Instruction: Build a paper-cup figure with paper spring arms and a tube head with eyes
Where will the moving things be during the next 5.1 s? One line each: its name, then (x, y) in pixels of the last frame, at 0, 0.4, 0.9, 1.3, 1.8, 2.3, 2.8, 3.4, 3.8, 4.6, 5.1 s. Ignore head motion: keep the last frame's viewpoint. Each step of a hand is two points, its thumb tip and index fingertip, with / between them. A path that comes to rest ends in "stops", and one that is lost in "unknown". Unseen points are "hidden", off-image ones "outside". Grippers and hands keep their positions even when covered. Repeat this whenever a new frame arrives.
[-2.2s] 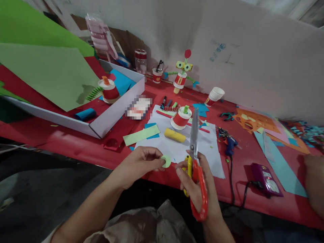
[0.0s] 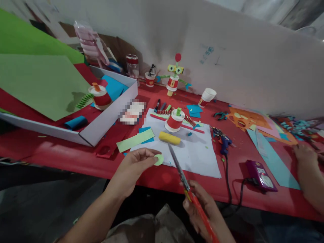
scissors with red and yellow handles: (187, 179) (207, 157) (206, 148) stops
light green paper eye disc: (158, 160) (173, 167) (170, 151) stops
blue-grey marker pen: (164, 107) (164, 107) (164, 107) (164, 107) (164, 107) (164, 107) (164, 107) (164, 107) (168, 89) (212, 157) (181, 169)
clear pen cap: hidden hidden hidden hidden hidden hidden hidden hidden (163, 93) (218, 144) (165, 159)
left hand: (162, 157)/(154, 160) (175, 163)/(171, 168) (169, 150)/(171, 148) (157, 152)/(159, 147) (165, 176)/(170, 166) (138, 125)/(140, 127) (138, 103)/(143, 102) (141, 117)/(146, 118) (138, 113)/(143, 111) (158, 142)/(162, 140) (170, 160)/(171, 157)

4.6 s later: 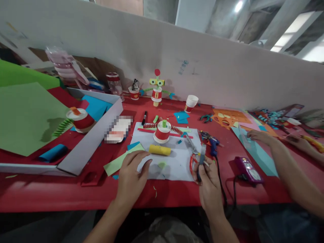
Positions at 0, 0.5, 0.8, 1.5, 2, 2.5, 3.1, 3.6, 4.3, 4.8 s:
blue-grey marker pen: (201, 163) (173, 181) (182, 178) (198, 176) (183, 163) (179, 165) stops
clear pen cap: (204, 149) (157, 174) (145, 168) (121, 157) (118, 156) stops
left hand: (146, 159)/(150, 155) (161, 175)/(161, 171) (165, 183)/(169, 184) (127, 156)/(130, 149) (158, 174)/(160, 167) (155, 171)/(154, 176) (150, 175)/(155, 178) (150, 177)/(156, 180) (149, 178)/(158, 174) (150, 178)/(159, 171)
right hand: (200, 164)/(200, 160) (173, 183)/(173, 178) (177, 175)/(173, 178) (184, 168)/(183, 167) (170, 159)/(170, 160) (166, 162)/(166, 162) stops

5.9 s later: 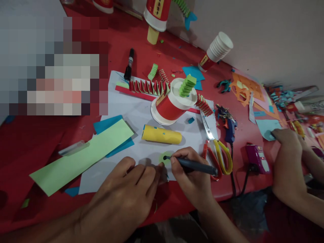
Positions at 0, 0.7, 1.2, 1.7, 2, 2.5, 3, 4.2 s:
light green paper eye disc: (165, 158) (165, 158) (165, 158) (165, 158) (163, 157) (148, 154) stops
blue-grey marker pen: (192, 165) (192, 165) (191, 167) (198, 185) (193, 191) (189, 191) (188, 189) (204, 168)
left hand: (144, 183)/(150, 182) (145, 183)/(151, 181) (145, 182)/(153, 177) (153, 177)/(160, 170) (150, 175)/(156, 169) (138, 174)/(147, 167) (129, 173)/(146, 168) (160, 190)/(169, 174)
right hand: (172, 159)/(172, 162) (173, 158)/(172, 161) (174, 159)/(173, 162) (183, 168)/(177, 156) (181, 175)/(175, 163) (178, 175)/(174, 164) (176, 176)/(170, 162) (184, 162)/(185, 160)

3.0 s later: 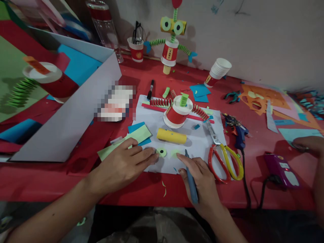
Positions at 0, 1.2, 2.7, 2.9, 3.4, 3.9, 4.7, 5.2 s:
blue-grey marker pen: (191, 180) (203, 161) (194, 162) stops
left hand: (146, 158)/(158, 158) (168, 176)/(176, 167) (165, 176)/(176, 166) stops
right hand: (182, 168)/(176, 156) (187, 156)/(188, 155) (182, 156)/(181, 156) stops

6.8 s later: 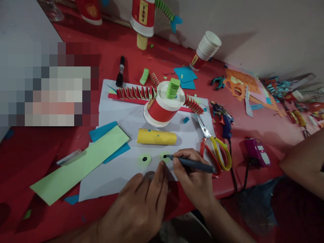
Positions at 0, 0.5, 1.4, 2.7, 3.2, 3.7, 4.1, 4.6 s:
blue-grey marker pen: (190, 163) (194, 164) (199, 164) (197, 162) (193, 164) (189, 161) stops
left hand: (154, 192)/(167, 174) (155, 192)/(167, 174) (154, 207)/(164, 193) (169, 182)/(163, 163) (167, 182)/(162, 168) (167, 183)/(163, 168) (166, 183)/(163, 167) (163, 183)/(163, 167)
right hand: (176, 159)/(175, 158) (178, 158)/(177, 159) (183, 161)/(182, 162) (184, 161)/(182, 163) (178, 161)/(176, 162) (174, 158)/(173, 159) stops

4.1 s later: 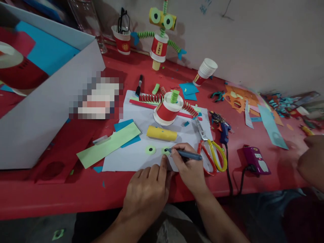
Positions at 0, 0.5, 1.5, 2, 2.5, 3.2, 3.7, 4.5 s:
blue-grey marker pen: (185, 154) (185, 154) (186, 154) (185, 155) (186, 156) (187, 154) (192, 154) (173, 155)
left hand: (166, 172)/(165, 158) (163, 172)/(164, 158) (164, 172)/(165, 161) (164, 172)/(166, 161) (164, 173)/(165, 161) (165, 171)/(166, 158) (165, 172)/(166, 159) (152, 171)/(153, 157)
right hand: (173, 150)/(172, 151) (173, 149)/(172, 151) (173, 149)/(173, 151) (172, 150)/(172, 151) (172, 152)/(173, 153) (175, 150)/(175, 152) (179, 149)/(178, 151) (161, 151)/(160, 152)

